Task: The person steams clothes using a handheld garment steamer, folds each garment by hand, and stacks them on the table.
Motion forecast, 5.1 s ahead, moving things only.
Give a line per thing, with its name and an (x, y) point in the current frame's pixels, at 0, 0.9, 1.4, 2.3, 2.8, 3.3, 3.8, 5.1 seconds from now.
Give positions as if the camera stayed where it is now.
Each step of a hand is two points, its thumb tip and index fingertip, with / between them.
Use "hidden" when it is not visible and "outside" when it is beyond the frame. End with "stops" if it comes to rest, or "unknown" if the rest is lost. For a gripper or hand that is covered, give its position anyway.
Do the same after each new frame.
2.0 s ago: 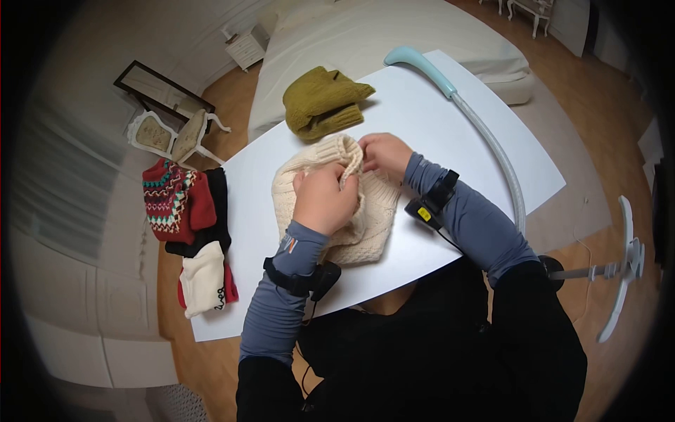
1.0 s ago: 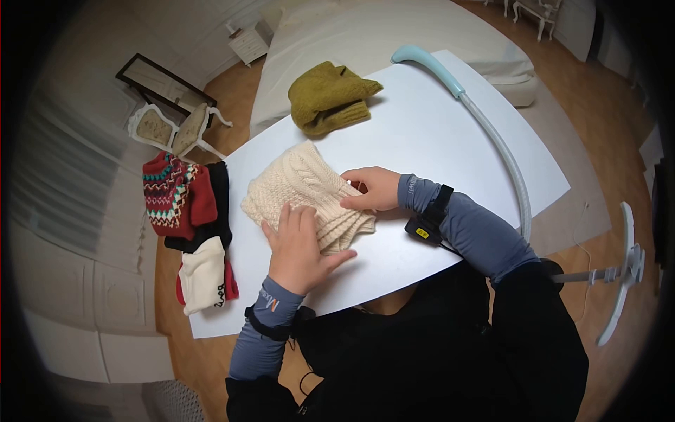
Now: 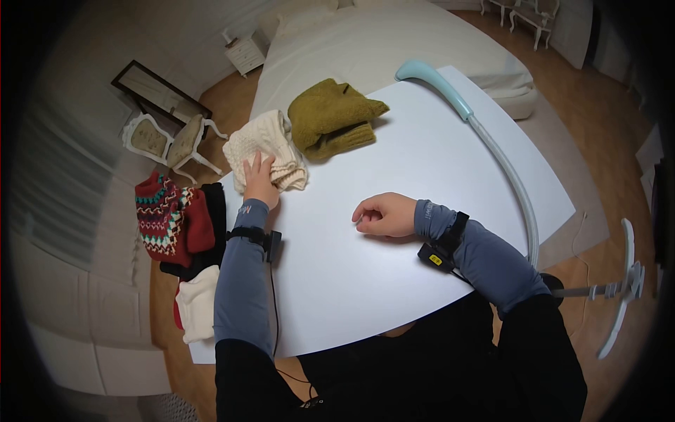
cream cable-knit sweater: (266, 148) (269, 144) (271, 172) (324, 258) (308, 252) (313, 254) (324, 269) (264, 145)
left hand: (269, 186)/(273, 158) (273, 158)/(249, 138) (270, 188)/(267, 187) (321, 256)/(281, 216) (260, 243)/(276, 215) (357, 297)/(355, 267) (342, 245)/(311, 209) (271, 180)/(279, 151)
right hand: (361, 229)/(360, 225) (361, 229)/(360, 225) (361, 228)/(357, 225) (369, 264)/(336, 246) (367, 262)/(340, 248) (352, 254)/(322, 230) (363, 262)/(338, 238) (364, 246)/(351, 237)

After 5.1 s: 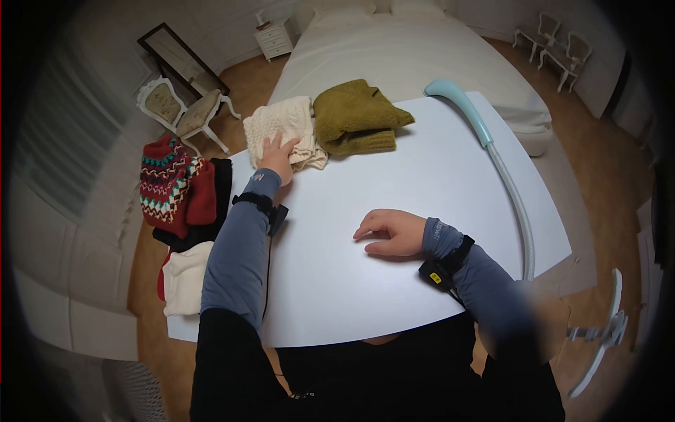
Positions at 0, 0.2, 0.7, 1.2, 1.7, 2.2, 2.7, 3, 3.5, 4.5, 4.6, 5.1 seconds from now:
cream cable-knit sweater: (285, 131) (286, 131) (284, 130) (284, 136) (281, 145) stops
cream sweater with dark lettering: (186, 279) (186, 279) (186, 279) (186, 279) (186, 279) (195, 267) (190, 259) (163, 256) (332, 220) (365, 204) (365, 204) (358, 212)
left hand: (284, 167)/(298, 140) (288, 171)/(295, 139) (296, 167)/(291, 136) (299, 166)/(297, 158) (264, 211)/(256, 178) (214, 295)/(175, 266) (192, 286)/(171, 262) (152, 288)/(133, 263) (286, 224)/(301, 205) (279, 218)/(298, 193) (276, 211)/(291, 191) (298, 240)/(300, 201)
right hand: (370, 250)/(358, 239) (371, 250)/(358, 239) (370, 250)/(358, 240) (370, 251)/(359, 241) (371, 251)/(358, 243) (371, 247)/(360, 240) (371, 245)/(360, 236) (371, 246)/(361, 236) (371, 229)/(371, 168) (408, 160)/(393, 162) (411, 160)/(402, 165) (432, 169)/(427, 142)

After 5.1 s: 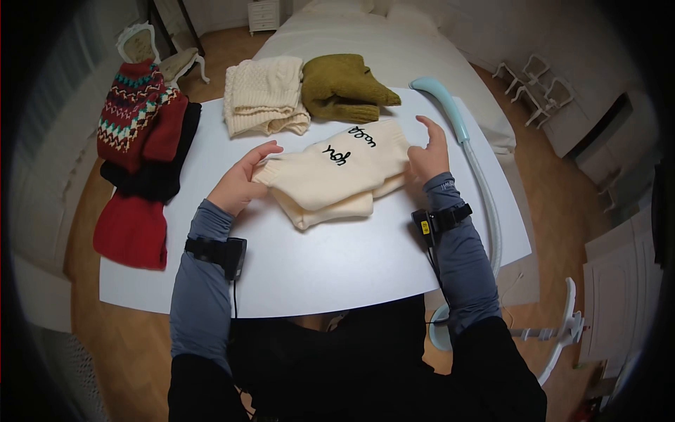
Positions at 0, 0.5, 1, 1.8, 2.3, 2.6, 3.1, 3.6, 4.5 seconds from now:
cream sweater with dark lettering: (335, 174) (336, 178) (340, 193) (333, 215) (333, 220) (333, 222) (329, 215) (329, 214) (339, 215)
left hand: (270, 188)/(280, 147) (273, 187)/(284, 175) (276, 182)/(284, 174) (272, 177)/(282, 177) (261, 167)/(262, 150) (267, 186)/(276, 171) (250, 160)/(254, 158) (250, 156)/(253, 157) (259, 163)/(257, 161)
right hand: (418, 145)/(418, 120) (405, 163)/(392, 145) (411, 157)/(399, 143) (393, 171)/(389, 169) (409, 172)/(393, 163) (414, 174)/(392, 168) (411, 176)/(391, 163) (392, 188)/(380, 172) (412, 142)/(405, 144)

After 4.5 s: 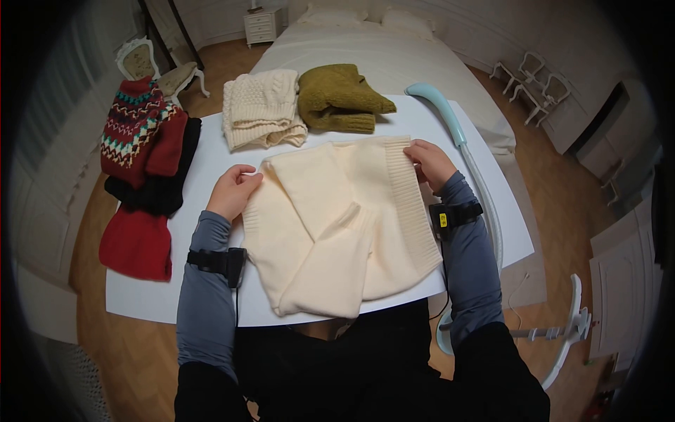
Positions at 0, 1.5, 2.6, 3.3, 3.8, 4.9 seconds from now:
cream sweater with dark lettering: (337, 224) (332, 231) (338, 230) (328, 228) (332, 234) (301, 231)
light blue handheld garment steamer: (442, 105) (442, 105) (444, 92) (388, 107) (307, 186) (341, 184)
left hand: (258, 176)/(257, 173) (252, 175)/(252, 172) (252, 177)/(252, 181) (252, 185)/(255, 183) (252, 185)/(253, 180) (226, 175)/(227, 175)
right hand: (407, 149)/(401, 151) (398, 152)/(388, 148) (456, 127)/(466, 127) (428, 141)/(433, 126) (367, 181)/(361, 157) (408, 174)/(398, 153)

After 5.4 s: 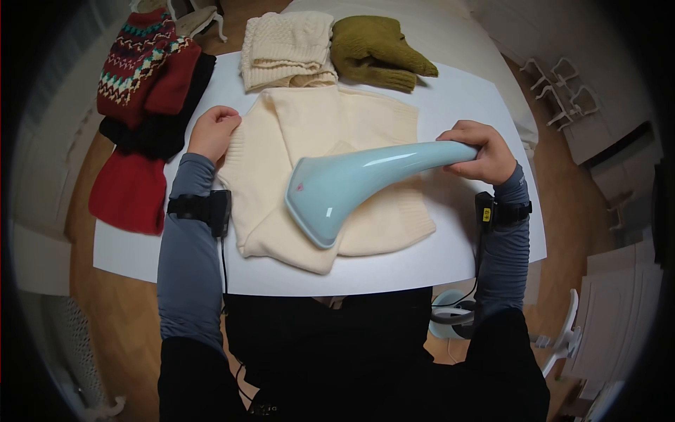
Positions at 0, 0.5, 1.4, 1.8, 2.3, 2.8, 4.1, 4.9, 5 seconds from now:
cream sweater with dark lettering: (320, 169) (330, 171) (335, 171) (355, 181) (364, 184) (363, 177) (366, 199) (361, 188) (357, 188)
light blue handheld garment steamer: (364, 175) (438, 123) (490, 95) (497, 101) (497, 101) (497, 101) (497, 101) (494, 93) (493, 94)
left hand: (238, 118)/(238, 118) (237, 120)/(239, 116) (250, 121)/(251, 113) (283, 135)/(288, 116) (287, 125)/(293, 118) (276, 117)/(279, 113) (283, 172)/(294, 152) (273, 125)/(274, 123) (267, 122)/(268, 123)
right hand: (451, 169)/(440, 144) (496, 158)/(492, 139) (505, 137)/(517, 129) (444, 121)/(454, 104) (424, 127)/(431, 107) (440, 116)/(442, 111) (438, 163)/(432, 158) (509, 124)/(513, 118) (510, 132)/(519, 125)

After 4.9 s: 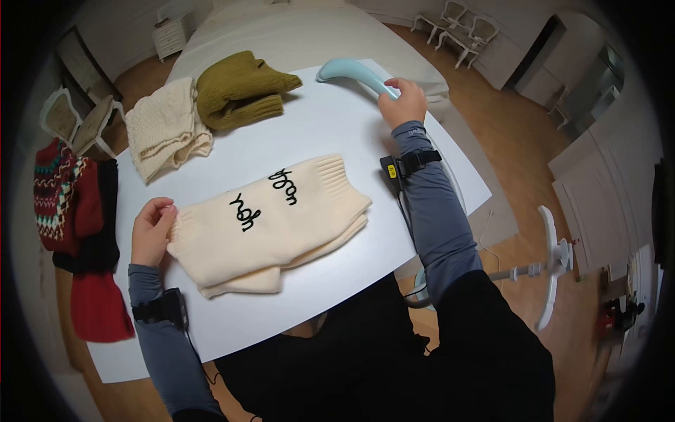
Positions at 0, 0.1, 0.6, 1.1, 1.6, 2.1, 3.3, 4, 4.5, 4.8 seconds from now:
cream sweater with dark lettering: (269, 225) (267, 226) (266, 231) (243, 220) (236, 219) (207, 202) (243, 199) (251, 204) (235, 172) (236, 169)
light blue handheld garment steamer: (358, 72) (359, 73) (357, 64) (249, 131) (232, 194) (299, 127) (377, 83) stops
left hand: (171, 207)/(173, 205) (166, 207)/(169, 206) (187, 232)/(186, 221) (162, 205)/(160, 198) (147, 205)/(143, 199) (138, 211)/(133, 209) (160, 209)/(156, 199) (183, 224)/(178, 204) (159, 208)/(156, 194) (151, 207)/(147, 190)
right hand: (386, 92)/(389, 85) (393, 99)/(400, 87) (389, 98)/(399, 90) (327, 126)/(323, 101) (306, 172)/(288, 149) (370, 128)/(359, 109) (351, 109)/(358, 91) (304, 151)/(309, 154) (316, 121)/(309, 111) (326, 120)/(318, 105)

